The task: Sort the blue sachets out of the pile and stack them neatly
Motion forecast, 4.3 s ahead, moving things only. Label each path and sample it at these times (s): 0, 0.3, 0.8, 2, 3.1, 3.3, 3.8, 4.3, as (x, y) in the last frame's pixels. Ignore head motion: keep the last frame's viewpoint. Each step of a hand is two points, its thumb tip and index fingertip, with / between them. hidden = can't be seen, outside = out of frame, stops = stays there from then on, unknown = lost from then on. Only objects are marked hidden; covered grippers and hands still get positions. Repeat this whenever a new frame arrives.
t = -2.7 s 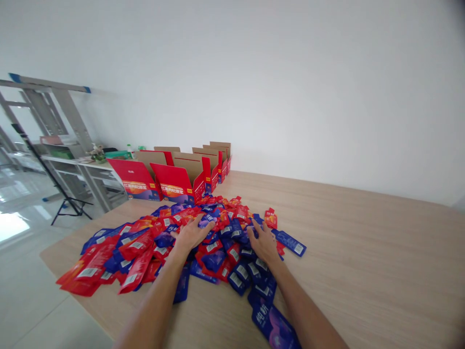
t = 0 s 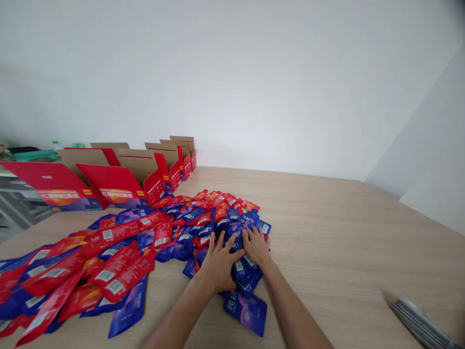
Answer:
blue sachet: hidden hidden (261, 265) (260, 257) (262, 257) (267, 265) (278, 266) (300, 284)
blue sachet: hidden hidden (256, 281) (264, 291) (254, 309) (257, 321) (259, 325) (275, 289)
blue sachet: (246, 309) (271, 331) stops
left hand: (234, 292)/(247, 249) (233, 286)/(245, 251) (256, 266)/(264, 259) (255, 271)/(253, 257) (264, 287)/(263, 268) (267, 291)/(269, 276) (264, 278)/(256, 292) (270, 256)/(263, 266)
right hand: (244, 231)/(244, 228) (260, 233)/(255, 228) (270, 265)/(261, 254) (267, 242)/(262, 244) (270, 238)/(261, 246) (271, 237)/(262, 238) (286, 235)/(280, 240) (290, 251)/(293, 253)

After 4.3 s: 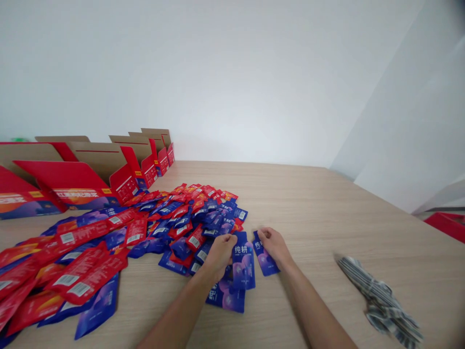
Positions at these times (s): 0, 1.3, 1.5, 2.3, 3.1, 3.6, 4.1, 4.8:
blue sachet: (265, 255) (269, 252) (269, 252) (290, 244) (305, 240) stops
blue sachet: (243, 263) (242, 258) (257, 252) (275, 245) (292, 240) stops
blue sachet: (226, 297) (226, 297) (226, 297) (226, 297) (226, 297) (236, 296) (226, 265) (219, 264)
left hand: (241, 236)/(236, 246) (245, 252)/(244, 254) (247, 253)/(247, 251) (282, 263)/(279, 244) (303, 256)/(297, 238) (235, 286)/(246, 272) (227, 271)/(237, 257) (214, 233)/(215, 246)
right hand: (260, 230)/(263, 232) (246, 242)/(246, 246) (263, 239)/(263, 241) (288, 260)/(282, 247) (306, 256)/(301, 240) (266, 253)/(256, 247) (230, 252)/(226, 247) (223, 267)/(226, 268)

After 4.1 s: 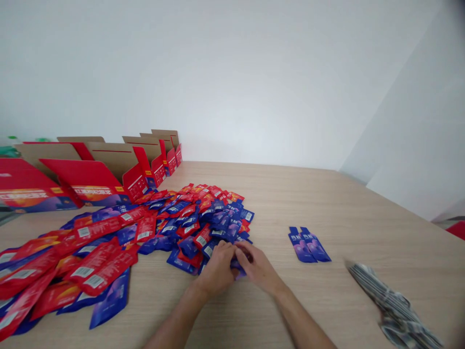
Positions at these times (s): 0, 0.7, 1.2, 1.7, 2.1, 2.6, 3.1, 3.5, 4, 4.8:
heap of red and blue sachets: (203, 220) (203, 220) (203, 220) (203, 220) (203, 220) (203, 220) (203, 220) (203, 220) (208, 218) (208, 206)
blue sachet: (315, 246) (315, 246) (315, 246) (315, 246) (315, 246) (313, 245) (294, 249) (284, 258) (281, 254) (281, 254)
blue sachet: (301, 246) (301, 246) (301, 246) (301, 246) (301, 246) (301, 243) (285, 249) (269, 256) (265, 250) (265, 250)
blue sachet: (235, 266) (229, 264) (237, 250) (266, 244) (289, 243) (289, 243) (270, 249) (255, 249) stops
left hand: (234, 272)/(244, 259) (221, 234)/(222, 246) (230, 239)/(228, 237) unknown
right hand: (237, 253)/(233, 248) (231, 268)/(233, 269) (241, 256)/(235, 252) (269, 256)/(270, 238) (293, 256)/(292, 244) (301, 249)/(297, 239) (278, 259)/(276, 248) (254, 256)/(252, 240) (223, 241)/(224, 220) (241, 218)/(239, 208)

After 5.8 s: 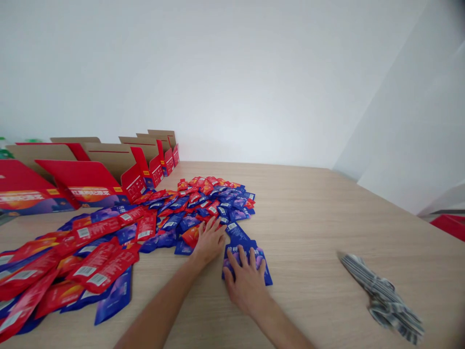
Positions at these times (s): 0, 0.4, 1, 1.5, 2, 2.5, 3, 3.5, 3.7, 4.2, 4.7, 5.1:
blue sachet: (262, 265) (260, 267) (263, 292) (265, 287) (265, 287) (265, 287) (265, 287) (258, 271) (259, 267) (257, 249) (265, 259) (265, 259)
blue sachet: (247, 261) (247, 275) (247, 286) (249, 289) (249, 289) (249, 289) (249, 289) (251, 287) (252, 281) (255, 260) (271, 266) (271, 266)
blue sachet: (232, 261) (233, 269) (229, 281) (229, 282) (234, 290) (234, 290) (234, 290) (240, 283) (240, 277) (241, 255) stops
blue sachet: (239, 236) (239, 236) (239, 236) (237, 232) (240, 243) (239, 253) (217, 279) (222, 273) (222, 268) (224, 249) (229, 262) (229, 262)
blue sachet: hidden hidden hidden hidden hidden (244, 219) (244, 219) (244, 219) (244, 219) (244, 219) (248, 218) (253, 221)
left hand: (223, 237)/(228, 228) (244, 299)/(247, 262) (242, 309)/(246, 278) (247, 316)/(247, 282) (232, 255)/(239, 239) (239, 257)/(238, 258) (220, 266)/(220, 244) (234, 310)/(238, 267) (236, 304)/(240, 268) (243, 268)/(242, 247) (243, 222)/(244, 214) (250, 222)/(250, 221)
right hand: (227, 268)/(230, 251) (252, 289)/(247, 262) (253, 283)/(245, 263) (241, 237)/(242, 226) unknown

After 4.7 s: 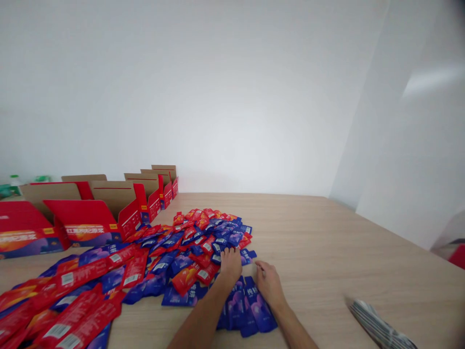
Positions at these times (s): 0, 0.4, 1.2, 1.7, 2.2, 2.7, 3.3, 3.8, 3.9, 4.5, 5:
blue sachet: (262, 310) (262, 310) (272, 304) (268, 293) (267, 287) (272, 291) (282, 296) stops
blue sachet: (248, 315) (248, 315) (248, 315) (259, 297) (257, 290) (257, 286) hidden hidden hidden hidden hidden
blue sachet: (235, 307) (235, 307) (247, 309) (248, 298) (248, 291) (243, 293) (243, 293) hidden hidden hidden hidden
blue sachet: (222, 316) (222, 316) (233, 298) (236, 289) (239, 287) hidden hidden hidden hidden hidden hidden
blue sachet: (243, 257) (248, 261) (216, 302) (221, 294) (224, 291) (226, 294) (226, 294) hidden hidden hidden hidden
blue sachet: hidden hidden (219, 253) (219, 253) (219, 253) (220, 254) (202, 261) (237, 273) (242, 275) (262, 285) (261, 283)
left hand: (238, 261)/(239, 253) (244, 261)/(245, 261) (260, 330)/(244, 291) (258, 313)/(245, 283) (255, 295)/(244, 276) (218, 261)/(224, 262) (204, 256)/(208, 255) (238, 298)/(237, 285) (242, 303)/(240, 290) (252, 318)/(250, 285) (258, 312)/(255, 285)
right hand: (259, 267)/(254, 264) (260, 262)/(256, 256) (267, 289)/(263, 274) (273, 329)/(255, 288) (270, 317)/(256, 282) (260, 292)/(247, 274) (250, 282)/(240, 276) (247, 271)/(246, 261) (248, 271)/(246, 263) (270, 274)/(267, 263) (259, 285)/(256, 272)

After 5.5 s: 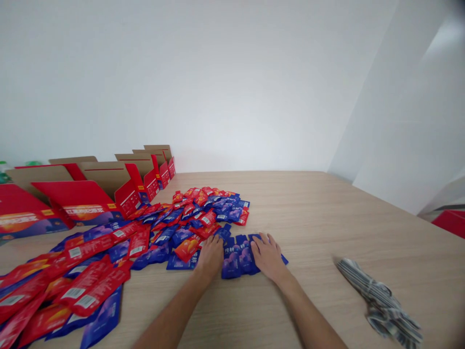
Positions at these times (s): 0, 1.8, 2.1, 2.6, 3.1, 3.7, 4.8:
blue sachet: (219, 239) (231, 248) (230, 252) (229, 253) (228, 260) (228, 260) hidden
blue sachet: (185, 262) (185, 262) (185, 262) (185, 262) (180, 261) (202, 247) (224, 249)
left hand: (222, 248)/(224, 242) (249, 258)/(249, 246) (253, 266)/(250, 246) (250, 268)/(247, 244) (206, 256)/(210, 253) (208, 242)/(211, 236) (227, 252)/(229, 247)

